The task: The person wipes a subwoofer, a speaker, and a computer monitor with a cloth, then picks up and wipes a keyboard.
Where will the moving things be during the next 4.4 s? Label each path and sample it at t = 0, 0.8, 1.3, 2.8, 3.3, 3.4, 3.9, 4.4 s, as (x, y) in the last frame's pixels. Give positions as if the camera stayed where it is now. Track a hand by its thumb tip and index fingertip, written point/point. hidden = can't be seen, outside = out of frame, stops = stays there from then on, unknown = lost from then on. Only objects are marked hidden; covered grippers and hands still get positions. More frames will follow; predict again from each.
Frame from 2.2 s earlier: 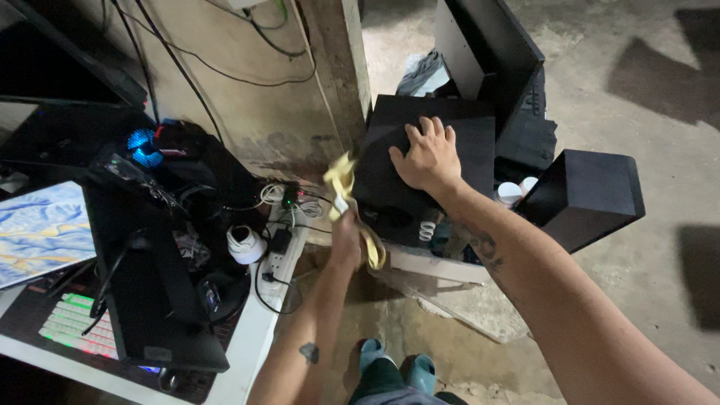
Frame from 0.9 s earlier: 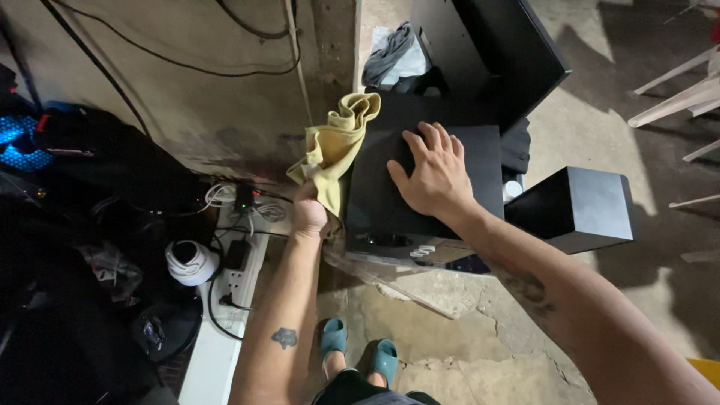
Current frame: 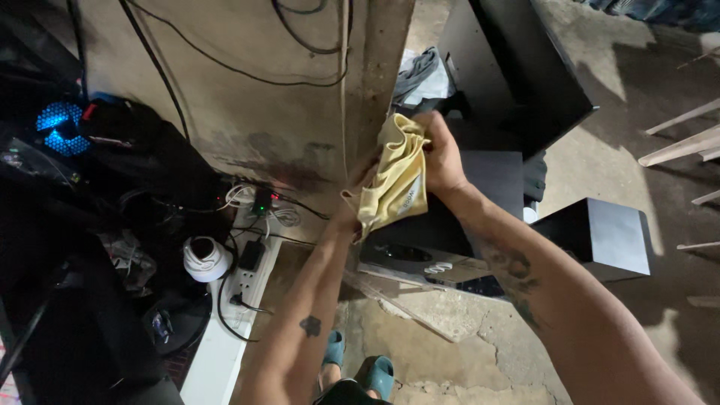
yellow cloth: (394, 174) (398, 152) (401, 157) (373, 181) (370, 178) (369, 175) (354, 231) (436, 200)
left hand: (379, 165)/(391, 149) (380, 186)/(380, 183) (379, 171)/(381, 168) (365, 195)/(368, 191) (370, 219)/(372, 210) (366, 223)/(368, 212) (357, 261)/(356, 256) (456, 252)/(448, 237)
right hand: (392, 152)/(408, 127) (403, 117)/(402, 101) (404, 120)/(404, 104) (394, 147)/(394, 124) (399, 142)/(406, 131) (400, 156)/(401, 133) (399, 221)/(402, 184) (483, 273)/(497, 244)

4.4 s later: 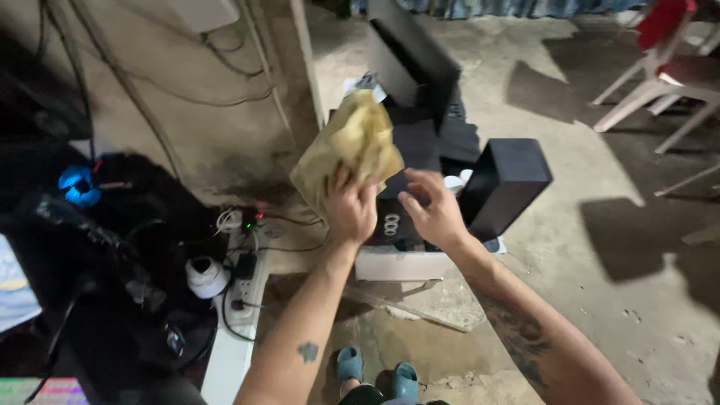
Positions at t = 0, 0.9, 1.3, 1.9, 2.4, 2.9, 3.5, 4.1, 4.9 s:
yellow cloth: (349, 149) (386, 124) (389, 123) (389, 145) (387, 146) (387, 144) (384, 144) (386, 141) (391, 146)
small black speaker: (506, 183) (506, 183) (506, 183) (503, 192) (504, 198) (466, 200) (460, 204) (460, 196) (452, 194)
left hand: (372, 181)/(370, 177) (411, 144)/(403, 120) (418, 150)/(406, 121) (416, 178)/(404, 142) (413, 178)/(402, 142) (414, 178)/(402, 141) (415, 178)/(403, 141) (415, 174)/(404, 139) (428, 155)/(405, 139)
right hand: (401, 196)/(406, 173) (444, 257)/(455, 239) (506, 210)/(534, 185) (517, 193)/(495, 136) (495, 194)/(507, 140) (448, 174)/(498, 145) (439, 172)/(500, 148) (446, 166)/(490, 146) (476, 199)/(450, 206)

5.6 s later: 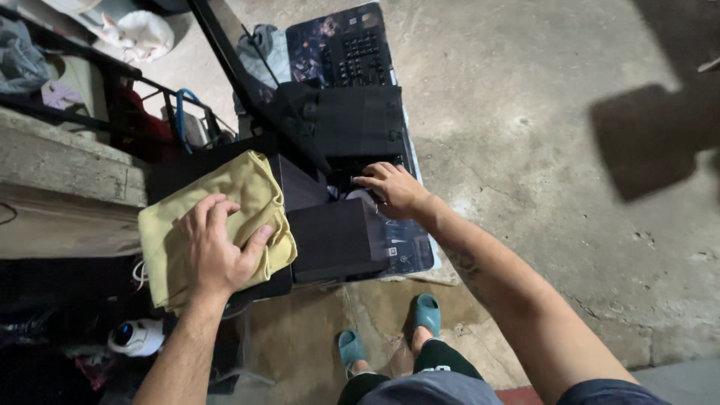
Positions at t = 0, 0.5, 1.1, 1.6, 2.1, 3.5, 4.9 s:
white and orange pill bottle: (359, 197) (338, 194) hidden hidden hidden hidden hidden
folded black garment: (347, 121) (347, 121) (347, 121) (347, 121) (347, 121) (345, 122) (520, 220)
left hand: (270, 228)/(236, 208) (269, 228)/(235, 210) (269, 228)/(235, 211) (268, 230)/(234, 212) (272, 229)/(238, 193) (268, 208)/(239, 182) (221, 199)/(240, 193)
right hand: (379, 205)/(355, 180) (346, 209)/(329, 200) (381, 203)/(369, 174) (372, 211)/(356, 207) (424, 247)/(418, 232) (383, 135)/(388, 130) (567, 241)/(563, 215)

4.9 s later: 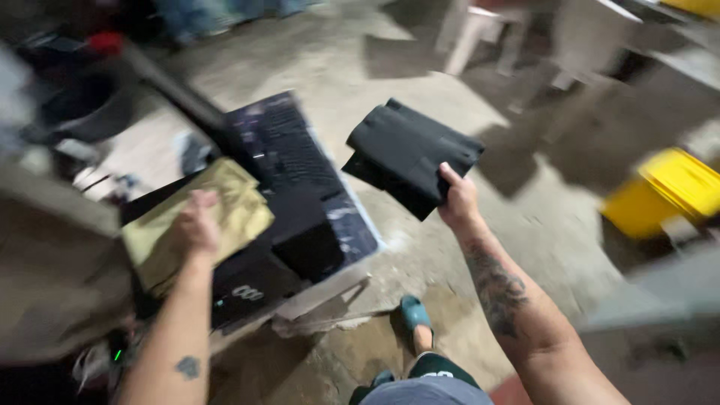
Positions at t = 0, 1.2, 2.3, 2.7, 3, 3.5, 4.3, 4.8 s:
yellow cloth: (197, 223) hidden hidden hidden hidden hidden hidden (198, 208)
folded black garment: (412, 155) outside hidden hidden hidden hidden hidden hidden
left hand: (204, 191)/(215, 194) outside unknown
right hand: (443, 164)/(438, 155) outside unknown

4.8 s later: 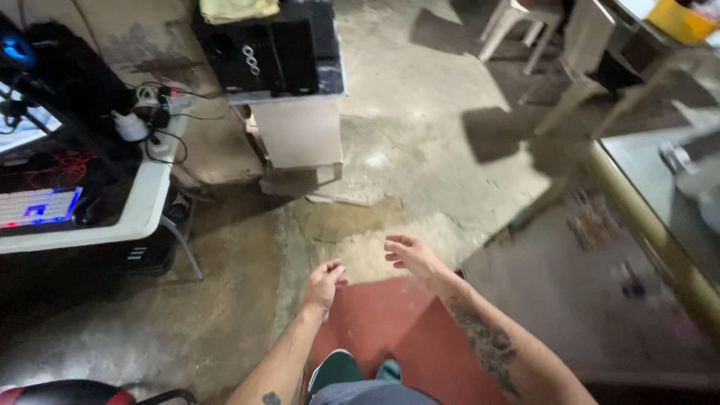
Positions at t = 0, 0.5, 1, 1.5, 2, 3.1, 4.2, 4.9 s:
yellow cloth: (238, 9) (238, 9) (238, 9) (230, 1) (238, 4) outside (318, 8) outside
black keyboard: hidden (319, 27) (319, 27) (319, 27) (319, 27) (319, 27) (329, 24) outside
left hand: (341, 268)/(342, 263) (336, 128)/(336, 127) outside outside outside (342, 14)/(335, 16) (326, 36)/(329, 42) outside
right hand: (389, 246)/(385, 241) (391, 133)/(389, 134) (394, 67)/(391, 72) (368, 17)/(365, 24) (352, 11)/(348, 19) outside outside outside

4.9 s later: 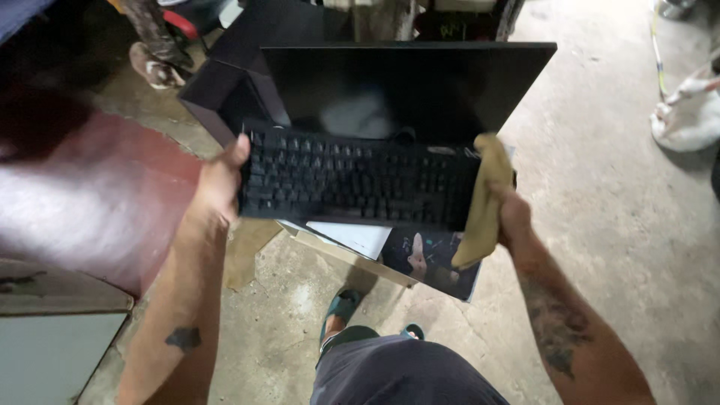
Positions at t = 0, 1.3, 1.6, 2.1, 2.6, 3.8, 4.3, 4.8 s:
yellow cloth: (485, 202) (659, 202) (642, 199) (587, 191) (567, 178) (370, 234) outside outside
black keyboard: (362, 180) (489, 82) (501, 77) (482, 55) (448, 57) (178, 234) (149, 392) outside
white paper sheet: (354, 237) (354, 237) (360, 218) (278, 150) (231, 56) (234, 66) stops
left hand: (244, 138)/(267, 141) (338, 222)/(311, 209) (334, 222)/(320, 213) (240, 153)/(244, 138) (204, 57)/(192, 51) (93, 301)/(139, 245) outside/(158, 382) outside
right hand: (495, 184)/(482, 182) (680, 162)/(637, 166) (669, 173)/(650, 161) (622, 148)/(604, 115) (586, 150)/(575, 140) (368, 215)/(359, 214) outside outside

